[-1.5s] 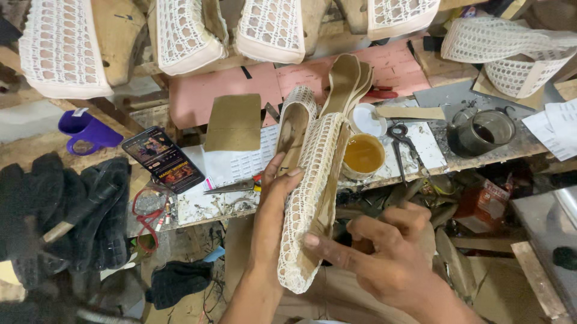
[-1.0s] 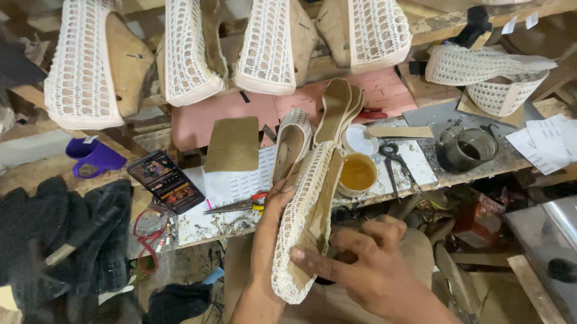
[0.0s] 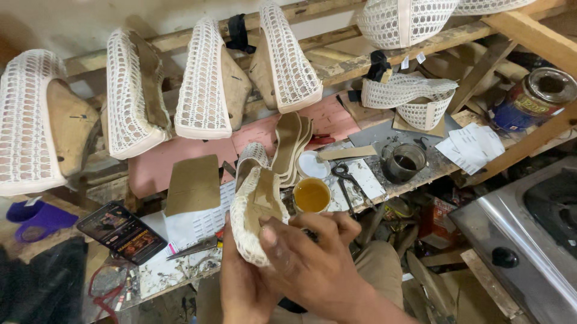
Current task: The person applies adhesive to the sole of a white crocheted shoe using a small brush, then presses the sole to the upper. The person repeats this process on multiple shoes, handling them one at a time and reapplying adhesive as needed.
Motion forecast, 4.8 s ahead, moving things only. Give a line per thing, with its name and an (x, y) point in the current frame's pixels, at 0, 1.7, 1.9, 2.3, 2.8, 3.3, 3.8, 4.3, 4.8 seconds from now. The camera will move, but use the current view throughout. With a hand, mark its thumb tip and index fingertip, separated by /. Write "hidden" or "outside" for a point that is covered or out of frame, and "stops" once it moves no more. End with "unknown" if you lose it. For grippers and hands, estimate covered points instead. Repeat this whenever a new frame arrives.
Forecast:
white crocheted shoe on a wooden last: (257, 214) (282, 225) (283, 221) (276, 222) (264, 237) (244, 251) (240, 254) (246, 260) (261, 263)
left hand: (227, 219)/(257, 202) (113, 275)/(73, 273) (136, 260)/(75, 240) (292, 258)/(258, 217) (252, 255)/(241, 224) (212, 242)/(245, 227) (212, 235)/(240, 223) (222, 227)/(241, 218) (226, 240)/(260, 234)
right hand: (264, 259)/(265, 226) (284, 231)/(328, 159) (280, 226)/(326, 147) (265, 227)/(305, 134) (288, 185)/(296, 139) (286, 219)/(284, 189) (293, 219)/(291, 190) (307, 217)/(308, 177) (313, 217)/(319, 191)

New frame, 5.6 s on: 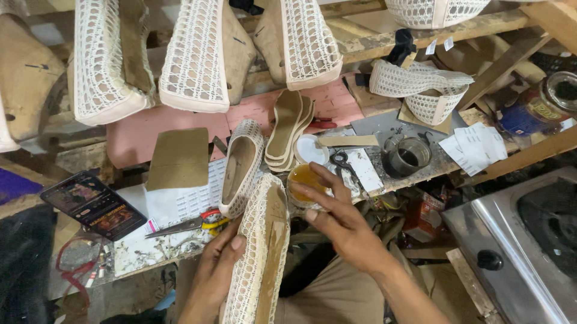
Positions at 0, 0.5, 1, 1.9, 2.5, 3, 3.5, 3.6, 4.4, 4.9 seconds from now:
white crocheted shoe on a wooden last: (259, 252) (264, 253) (260, 253) (257, 257) (250, 249) (241, 245) (239, 238) (233, 237) (239, 228) (257, 252)
left hand: (242, 235)/(246, 215) (249, 239)/(254, 214) (247, 238)/(254, 213) (244, 242)/(250, 220) (231, 225)/(244, 226) (225, 236)/(235, 210) (224, 254)/(228, 222) (223, 261)/(215, 225) (252, 263)/(227, 212) (228, 248)/(236, 211)
right hand: (311, 215)/(297, 190) (314, 230)/(283, 188) (322, 213)/(278, 206) (316, 234)/(268, 224) (309, 233)/(257, 227) (306, 229)/(259, 217) (288, 200)/(299, 187) (290, 196)/(301, 186) (307, 195)/(312, 190) (309, 284)/(283, 230)

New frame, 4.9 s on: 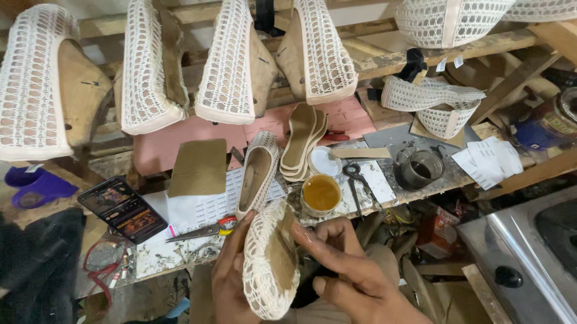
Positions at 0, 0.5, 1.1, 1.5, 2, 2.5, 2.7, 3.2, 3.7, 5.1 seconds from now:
white crocheted shoe on a wooden last: (271, 258) (270, 257) (272, 259) (273, 260) (273, 259) (275, 261) (272, 263) (261, 260) (276, 256) (287, 262)
left hand: (244, 253)/(252, 218) (280, 297)/(262, 244) (273, 315)/(247, 237) (273, 318)/(248, 239) (275, 311)/(255, 242) (275, 313)/(254, 238) (276, 297)/(256, 238) (272, 267)/(248, 225) (279, 264)/(248, 223) (292, 276)/(284, 241)
right hand: (323, 291)/(298, 238) (320, 295)/(291, 257) (320, 287)/(298, 254) (321, 298)/(296, 274) (296, 297)/(294, 296) (299, 277)/(287, 256) (296, 314)/outside (317, 213)/(324, 190) (344, 216)/(325, 225) (326, 274)/(292, 273)

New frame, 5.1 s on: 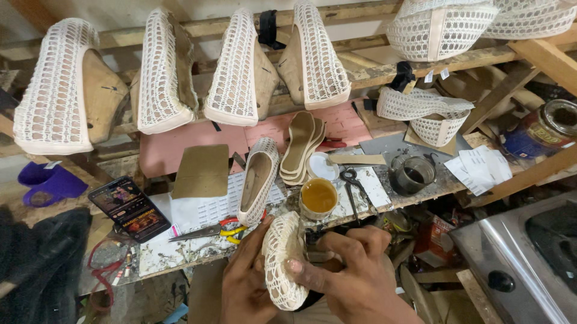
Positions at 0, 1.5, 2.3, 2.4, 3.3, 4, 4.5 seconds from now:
white crocheted shoe on a wooden last: (285, 261) (290, 242) (280, 242) (283, 242) (284, 252) (279, 254) (281, 255)
left hand: (290, 275)/(282, 240) (302, 279)/(272, 221) (291, 270)/(259, 214) (295, 269)/(264, 214) (293, 271)/(268, 213) (285, 267)/(267, 210) (283, 260)/(267, 209)
right hand: (322, 272)/(290, 268) (330, 238)/(302, 224) (325, 201)/(316, 204) (322, 228)/(306, 204) (325, 228)/(292, 202) (329, 227)/(300, 207) (327, 223)/(297, 209)

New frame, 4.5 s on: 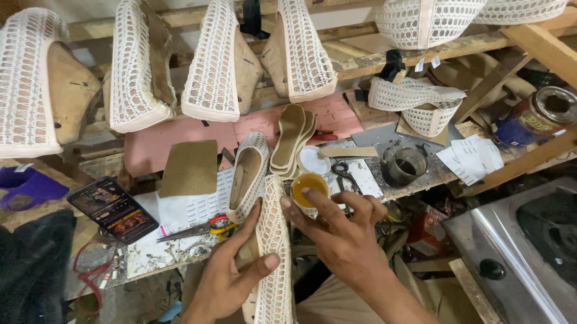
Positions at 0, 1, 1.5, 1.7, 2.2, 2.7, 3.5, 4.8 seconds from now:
white crocheted shoe on a wooden last: (272, 252) (260, 258) (259, 258) (258, 259) (260, 261) (252, 257) (248, 259) (238, 205)
left hand: (275, 257)/(258, 206) (242, 266)/(255, 214) (240, 266)/(255, 215) (239, 261)/(258, 216) (238, 247)/(259, 225) (223, 245)/(254, 237) (223, 242)/(254, 234) (231, 258)/(224, 203)
right hand: (319, 219)/(286, 206) (315, 218)/(278, 208) (316, 234)/(269, 225) (304, 245)/(264, 244) (308, 252)/(263, 253) (306, 275)/(260, 263) (315, 261)/(274, 238) (317, 270)/(342, 203)

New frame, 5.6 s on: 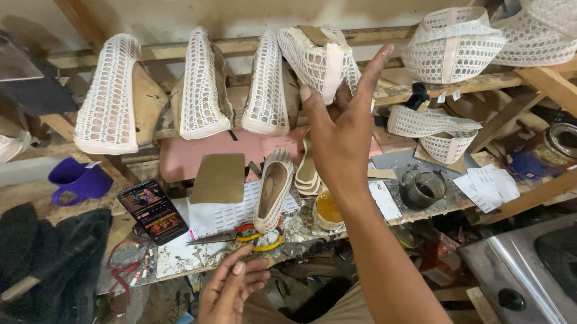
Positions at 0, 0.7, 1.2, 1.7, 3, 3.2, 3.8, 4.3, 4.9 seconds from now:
white crocheted shoe on a wooden last: (273, 189) (265, 186) (260, 247) (263, 267) (283, 264) (285, 263) (281, 265) (282, 271) (283, 274)
left hand: (240, 267)/(249, 248) (255, 203)/(245, 192) (226, 258)/(252, 231) (239, 265)/(265, 258) (273, 260)/(268, 231) (282, 262)/(273, 230) (272, 255)/(270, 230) (273, 259)/(278, 236) (277, 261)/(279, 237)
right hand: (311, 96)/(394, 52) (346, 226)/(350, 197) (338, 226)/(348, 190) (325, 229)/(331, 209) (320, 275)/(303, 227) (317, 269)/(303, 222) (326, 274)/(293, 253) (333, 254)/(298, 241) (337, 257)/(305, 242)

